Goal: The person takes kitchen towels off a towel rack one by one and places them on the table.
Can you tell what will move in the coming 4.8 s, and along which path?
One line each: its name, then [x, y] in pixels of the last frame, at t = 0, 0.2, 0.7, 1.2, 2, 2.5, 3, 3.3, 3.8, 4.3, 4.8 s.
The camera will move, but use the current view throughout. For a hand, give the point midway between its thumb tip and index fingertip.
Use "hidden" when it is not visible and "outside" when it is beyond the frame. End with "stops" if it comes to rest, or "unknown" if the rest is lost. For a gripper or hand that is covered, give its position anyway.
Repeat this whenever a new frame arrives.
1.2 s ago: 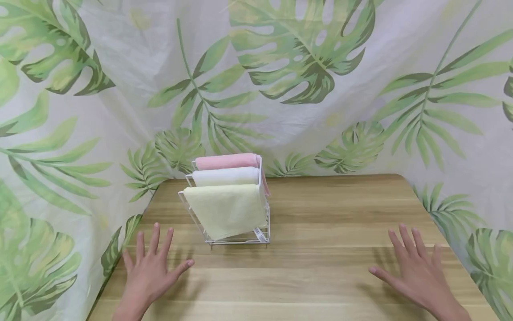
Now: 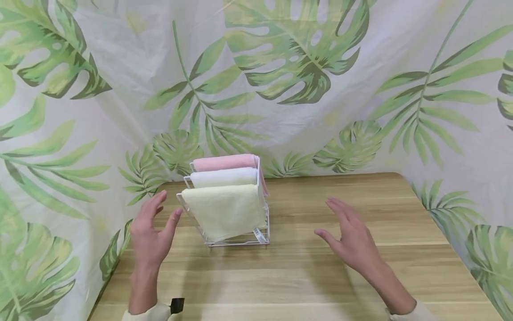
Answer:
yellow towel: [227, 210] [227, 210] [227, 210] [227, 210] [227, 210] [227, 210] [226, 213] [226, 213] [222, 207] [215, 197] [216, 185]
left hand: [166, 201] [168, 197] [174, 194] stops
right hand: [311, 216] [301, 215] [284, 212] [260, 197] [222, 187] [210, 189] [210, 193] [210, 192] [206, 185] [197, 170] [201, 157]

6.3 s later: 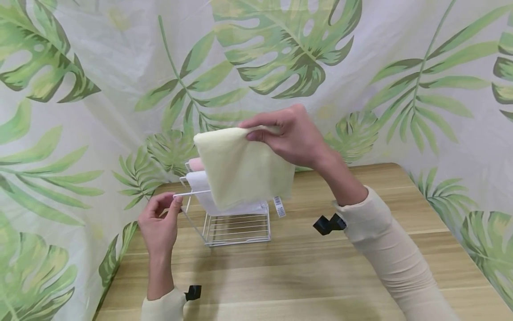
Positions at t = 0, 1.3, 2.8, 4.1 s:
yellow towel: [245, 168] [302, 161] [303, 224] [301, 250]
right hand: [235, 136] [294, 127] [290, 197] [287, 219]

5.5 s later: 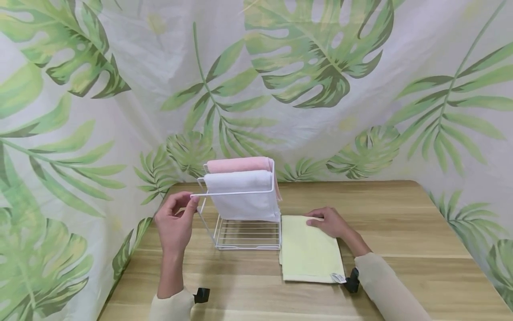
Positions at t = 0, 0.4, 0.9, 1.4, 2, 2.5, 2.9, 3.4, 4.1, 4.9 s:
right hand: [296, 218] [296, 218] [296, 216] [286, 191] [261, 169] [240, 172] [231, 174] [224, 178] [228, 179] [229, 179]

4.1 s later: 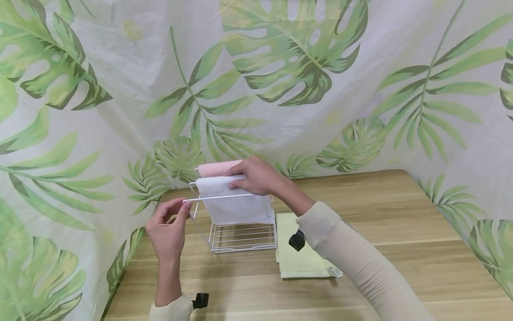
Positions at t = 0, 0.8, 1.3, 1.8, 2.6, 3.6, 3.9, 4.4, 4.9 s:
white towel: [236, 200] [236, 201] [232, 197] [225, 183] [219, 161] [251, 148] [272, 145] [303, 151] [336, 179]
right hand: [218, 182] [218, 182] [216, 177] [210, 160] [204, 133] [244, 117] [267, 115] [302, 124] [327, 151]

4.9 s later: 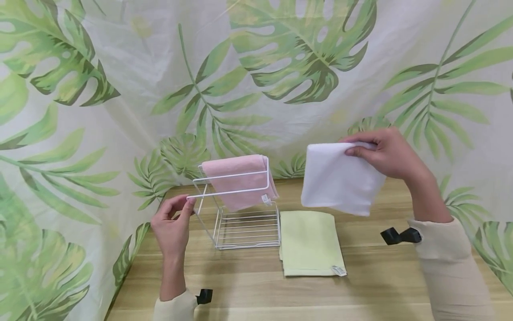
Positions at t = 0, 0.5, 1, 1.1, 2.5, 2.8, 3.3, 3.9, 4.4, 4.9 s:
white towel: [341, 177] [356, 198] [367, 221] [371, 225] [373, 246] [369, 242] [366, 241] [365, 241] [379, 237] [379, 237]
right hand: [333, 150] [348, 172] [358, 192] [361, 197] [355, 214] [351, 211] [343, 212] [342, 213] [341, 206] [323, 188]

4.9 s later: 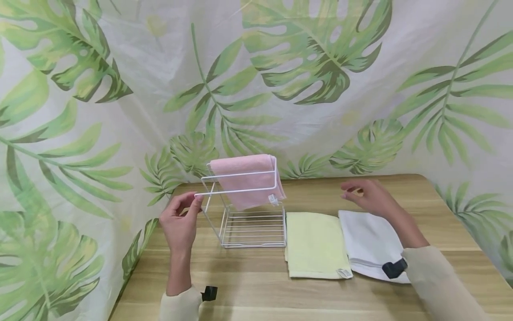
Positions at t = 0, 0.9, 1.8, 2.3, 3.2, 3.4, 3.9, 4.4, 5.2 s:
pink towel: [247, 182] [247, 182] [247, 182] [247, 182] [249, 187] [249, 188] [249, 187] [247, 179] [240, 151]
right hand: [331, 190] [272, 155] [237, 148] [227, 151] [230, 162] [230, 164] [233, 162] [232, 155] [227, 123]

